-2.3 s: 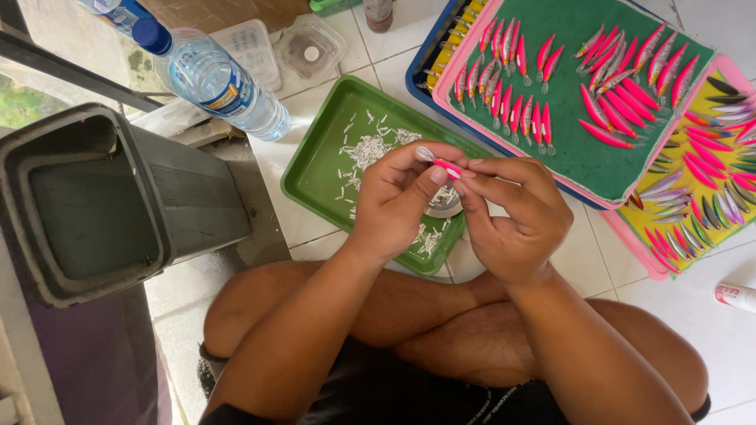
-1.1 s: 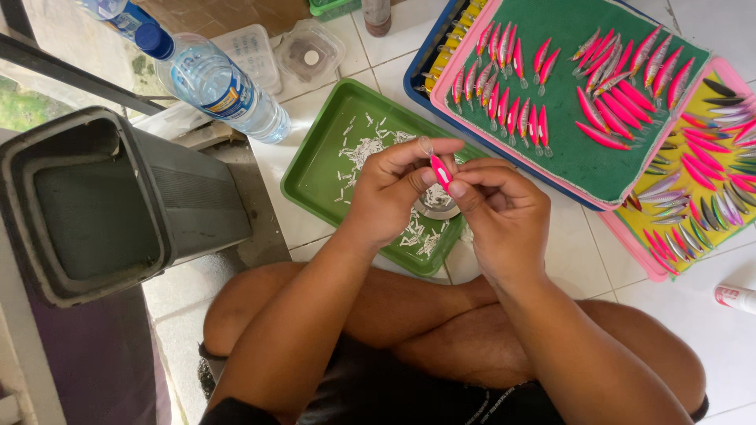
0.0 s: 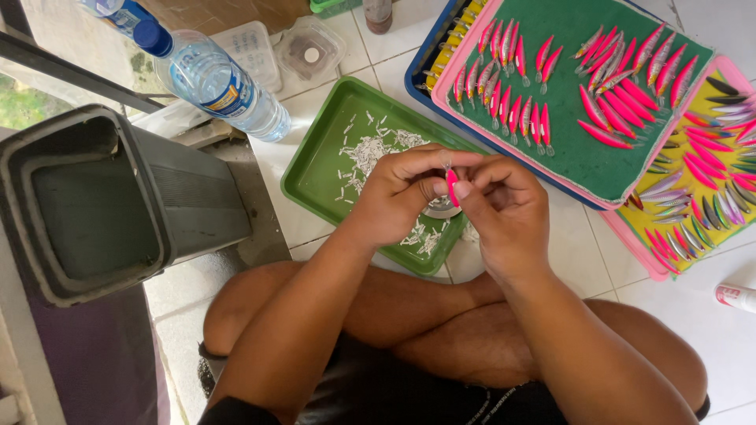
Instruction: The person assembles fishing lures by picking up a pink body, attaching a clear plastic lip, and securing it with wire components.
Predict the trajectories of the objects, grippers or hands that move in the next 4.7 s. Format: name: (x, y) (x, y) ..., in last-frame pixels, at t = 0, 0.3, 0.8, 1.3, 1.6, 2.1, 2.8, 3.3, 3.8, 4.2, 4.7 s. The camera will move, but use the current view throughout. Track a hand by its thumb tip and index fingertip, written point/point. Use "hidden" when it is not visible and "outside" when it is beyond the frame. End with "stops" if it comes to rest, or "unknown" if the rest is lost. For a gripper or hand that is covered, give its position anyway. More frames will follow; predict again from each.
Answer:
pink fishing lure: (452, 185) (450, 180) (450, 178) (446, 153) (461, 173) (535, 74) (530, 54) stops
pink fishing lure: (545, 53) (545, 53) (545, 53) (545, 53) (545, 53) (545, 53) (545, 53) (567, 36) (401, 147) (335, 110) (338, 112)
left hand: (457, 182)/(477, 155) (455, 181)/(473, 152) (455, 174)/(472, 151) (449, 155)/(449, 147) (467, 166)/(461, 161) (445, 178)/(454, 134) (445, 189)/(451, 162) (443, 185)/(449, 157) (403, 157)/(410, 155) (356, 113)/(359, 114) (366, 118)/(365, 114)
right hand: (458, 184)/(476, 191) (452, 189)/(469, 190) (457, 174)/(468, 165) (454, 176)/(443, 186) (457, 182)/(457, 192) (543, 100)/(548, 99) (539, 88)/(548, 80) (579, 67)/(584, 64) (423, 139)/(423, 116) (395, 208)/(396, 201) (400, 203)/(403, 213)

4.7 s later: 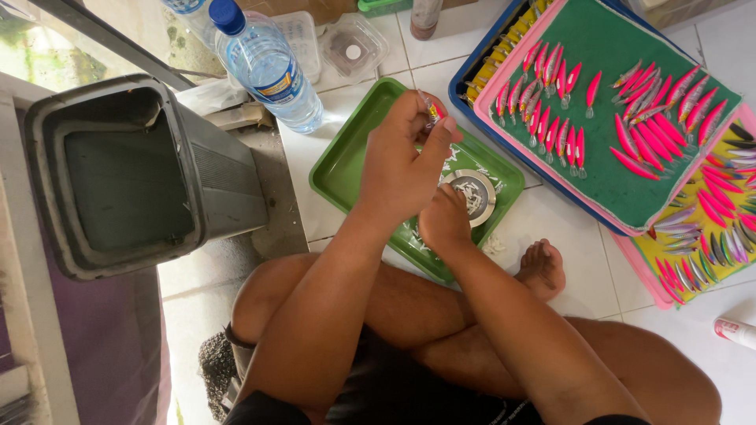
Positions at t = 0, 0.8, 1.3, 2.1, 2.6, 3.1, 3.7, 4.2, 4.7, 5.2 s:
pink fishing lure: (435, 113) (443, 118) (470, 171) (489, 187) (492, 186) (491, 186) (494, 185) (491, 185) (466, 164) (448, 152)
left hand: (446, 122)/(444, 118) (447, 127)/(449, 126) (487, 179)/(484, 181) (514, 205)/(513, 195) (510, 203)/(511, 199) (508, 203)/(508, 199) (513, 196)/(513, 194) (514, 197)/(510, 192) (491, 173)/(489, 167) (481, 157)/(476, 149)
right hand: (428, 209)/(429, 219) (431, 203)/(429, 204) (497, 211)/(501, 201) (524, 203)/(524, 206) (518, 208)/(522, 198) (518, 207)/(523, 200) (522, 202)/(526, 195) (528, 201)/(527, 197) (522, 190)/(522, 191) (472, 206)/(473, 202)

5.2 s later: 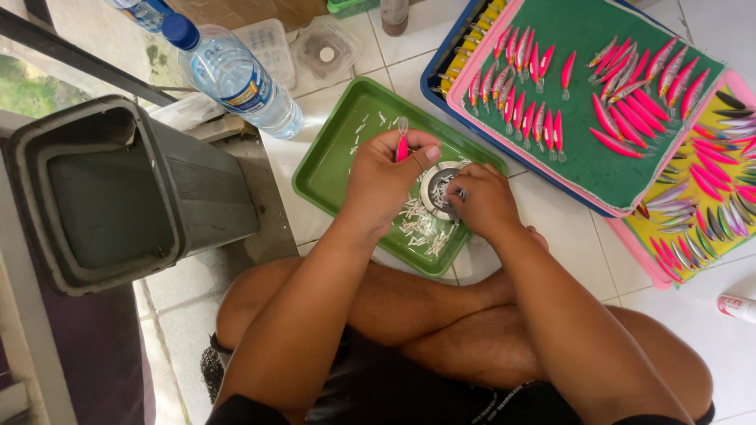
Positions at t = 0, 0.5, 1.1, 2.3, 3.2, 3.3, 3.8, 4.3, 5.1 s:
pink fishing lure: (402, 146) (402, 146) (403, 144) (404, 146) (407, 147) (407, 147) (406, 148) (416, 157) (425, 167)
left hand: (441, 149)/(436, 141) (439, 148)/(437, 141) (438, 148)/(435, 141) (441, 151)/(439, 142) (444, 151)/(441, 143) (444, 152)/(441, 144) (444, 151)/(440, 144) (457, 169)/(452, 157) (464, 189)/(461, 179)
right hand: (452, 198)/(452, 194) (455, 195)/(449, 190) (457, 186)/(453, 175) (459, 190)/(449, 192) (461, 193)/(448, 187) (460, 196)/(450, 187) (459, 186)/(450, 183) (469, 175)/(453, 178) (464, 192)/(457, 197)

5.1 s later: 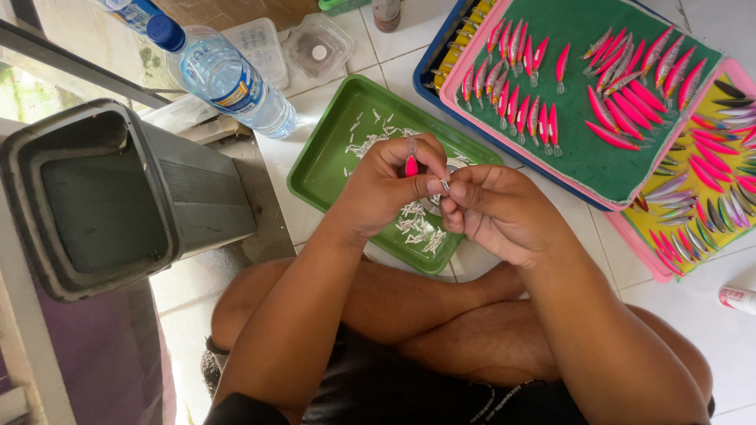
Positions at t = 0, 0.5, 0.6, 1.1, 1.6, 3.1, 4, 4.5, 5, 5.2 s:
pink fishing lure: (411, 164) (427, 143) (432, 152) (442, 159) (443, 161) (441, 161) (447, 151) (439, 149) (438, 156) (438, 156)
left hand: (451, 186)/(447, 175) (431, 155)/(446, 120) (437, 164)/(438, 130) (451, 172)/(444, 143) (452, 173)/(447, 147) (453, 171)/(448, 147) (447, 160)/(445, 126) (443, 152)/(441, 123) stops
right hand: (453, 189)/(446, 193) (466, 170)/(476, 155) (463, 168)/(472, 161) (453, 163)/(458, 168) (454, 161)/(456, 169) (455, 161)/(453, 166) (457, 155)/(454, 160) (448, 153)/(450, 160) (445, 162)/(446, 167) (445, 164)/(447, 169)

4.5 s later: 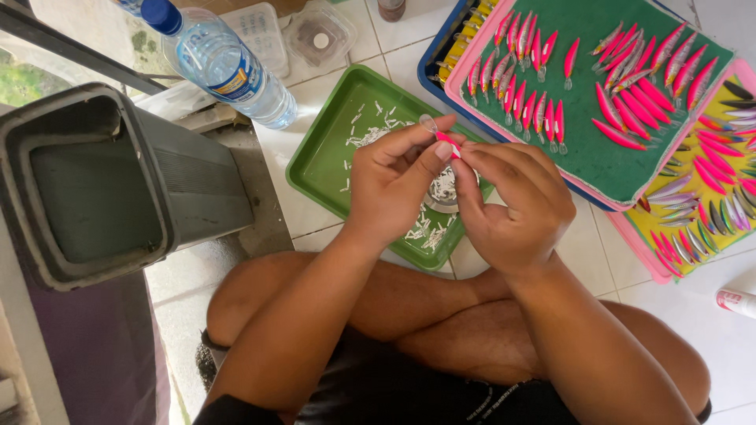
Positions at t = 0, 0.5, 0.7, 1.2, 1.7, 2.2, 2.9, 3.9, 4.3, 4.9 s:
pink fishing lure: (448, 144) (444, 152) (443, 152) (431, 161) (434, 161) (430, 162) (432, 162) (432, 154) (430, 157) (437, 151)
left hand: (451, 147)/(450, 117) (449, 147)/(454, 120) (448, 147)/(454, 121) (435, 144)/(456, 121) (442, 152)/(460, 126) (442, 150)/(458, 128) (442, 149)/(455, 130) (438, 144)/(444, 124) (440, 148)/(445, 129) (442, 155)/(450, 123)
right hand: (457, 149)/(460, 156) (454, 158)/(456, 163) (454, 159)/(456, 165) (442, 174)/(454, 154) (439, 178)/(447, 159) (437, 179)/(443, 160) (434, 184)/(441, 163) (439, 168)/(444, 166) (436, 171)/(439, 171) (444, 163)/(450, 162)

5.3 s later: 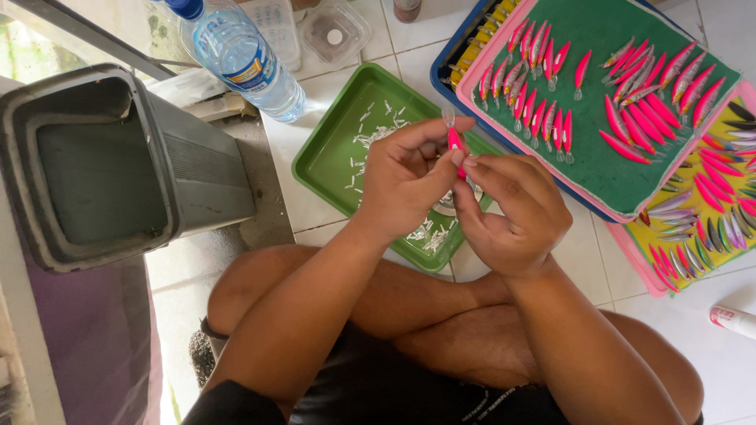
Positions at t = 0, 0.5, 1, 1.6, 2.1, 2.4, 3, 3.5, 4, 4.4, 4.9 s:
pink fishing lure: (456, 151) (460, 149) (465, 166) (582, 74) (569, 68) stops
pink fishing lure: (581, 70) (581, 70) (581, 70) (581, 70) (581, 70) (582, 69) (501, 148) (379, 91) (368, 90) (368, 94) (373, 97)
left hand: (458, 153)/(464, 120) (464, 157)/(472, 113) (450, 177)/(478, 132) (461, 161)/(475, 135) (457, 162)/(469, 139) (458, 167)/(471, 145) (472, 159)/(484, 119) (389, 99)/(393, 101) (383, 99)/(388, 98) (382, 101)/(388, 101) (389, 106)/(394, 105)
right hand: (455, 166)/(462, 163) (455, 165)/(479, 154) (490, 165)/(484, 160) (593, 106)/(596, 92) (562, 107)/(572, 100) (573, 108)/(577, 104) (545, 122)/(537, 125) (421, 181)/(414, 174) (416, 204)/(417, 205) (421, 201)/(419, 207) (418, 202)/(423, 207)

